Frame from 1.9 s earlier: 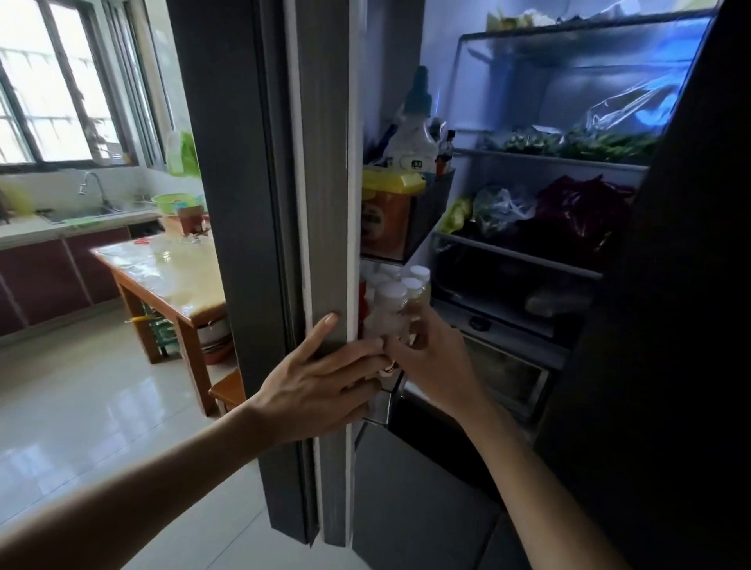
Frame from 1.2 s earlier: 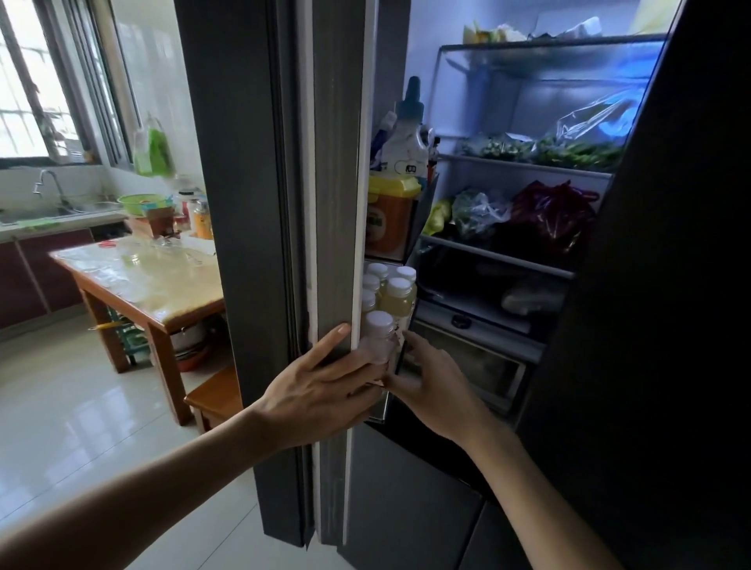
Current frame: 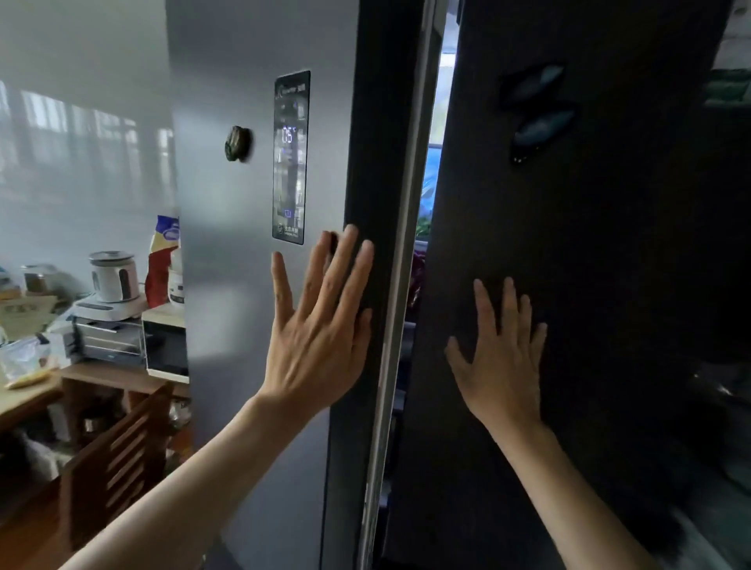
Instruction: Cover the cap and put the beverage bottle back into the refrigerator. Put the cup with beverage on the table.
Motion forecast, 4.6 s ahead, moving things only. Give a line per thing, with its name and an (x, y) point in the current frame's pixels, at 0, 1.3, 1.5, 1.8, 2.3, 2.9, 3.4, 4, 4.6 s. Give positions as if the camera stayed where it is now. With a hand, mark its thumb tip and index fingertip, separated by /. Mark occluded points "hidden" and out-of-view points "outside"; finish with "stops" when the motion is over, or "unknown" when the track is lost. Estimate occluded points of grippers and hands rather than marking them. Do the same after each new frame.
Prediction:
dark grey refrigerator door with display panel: (287, 276) (322, 270) (329, 286) (329, 286) hidden hidden hidden hidden hidden
left hand: (362, 304)/(357, 241) (431, 329)/(409, 271) (340, 392)/(320, 324) (63, 555)/(58, 483) unknown
right hand: (451, 337)/(486, 282) (449, 341)/(481, 302) (361, 403)/(369, 375) outside unknown

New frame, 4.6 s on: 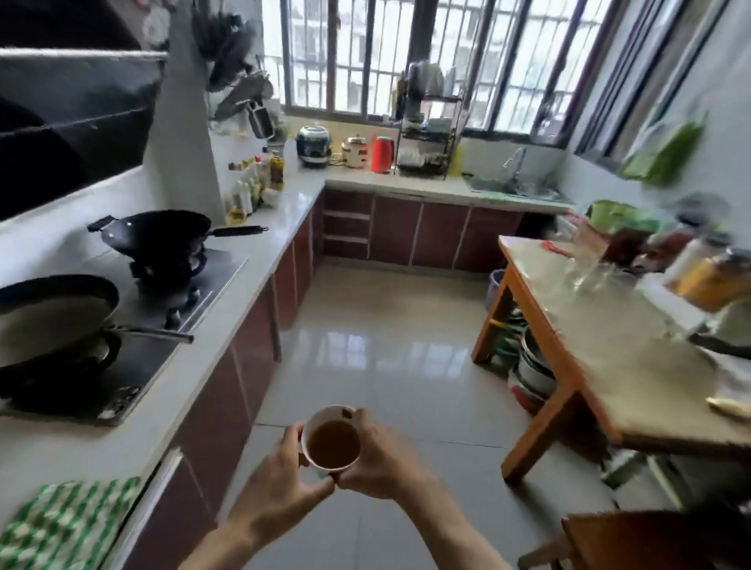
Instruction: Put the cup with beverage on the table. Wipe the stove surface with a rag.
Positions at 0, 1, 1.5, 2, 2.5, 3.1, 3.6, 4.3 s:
white cup of tea: (332, 442) (660, 341) (680, 357) (688, 375) (706, 368) hidden hidden hidden
left hand: (341, 485)/(322, 434) (668, 361)/(652, 333) (678, 374)/(666, 354) (686, 392)/(670, 371) (650, 375)/(638, 350) (449, 402)/(423, 375) (284, 539)/(235, 538) outside
right hand: (332, 474)/(349, 415) (643, 353)/(674, 345) (667, 367)/(692, 364) (675, 387)/(691, 380) (671, 369)/(677, 356) (457, 401)/(443, 380) (303, 484)/(283, 477) outside

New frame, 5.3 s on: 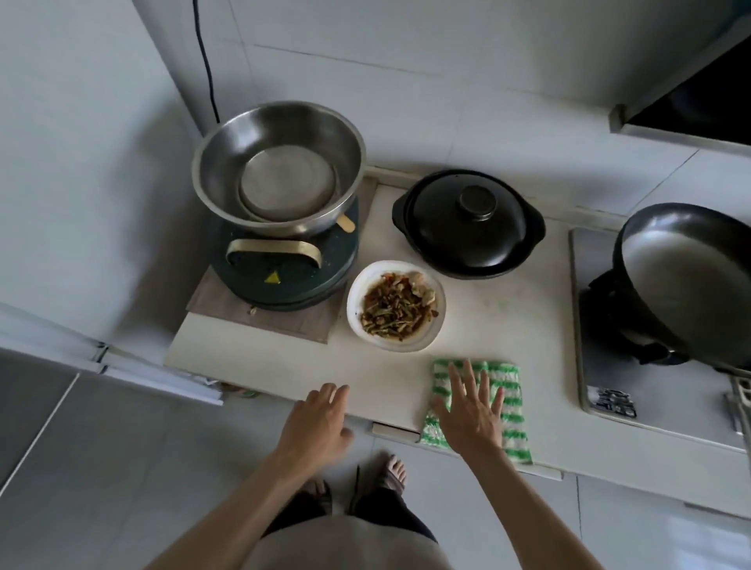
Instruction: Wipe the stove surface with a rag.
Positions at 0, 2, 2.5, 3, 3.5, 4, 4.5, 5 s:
green and white checked rag: (479, 407) (520, 443) (403, 405) (288, 368) (479, 424) (293, 378) (500, 394) (495, 416)
left hand: (346, 425)/(345, 383) (284, 388)/(298, 390) unknown
right hand: (436, 392)/(452, 362) (483, 425)/(512, 415) unknown

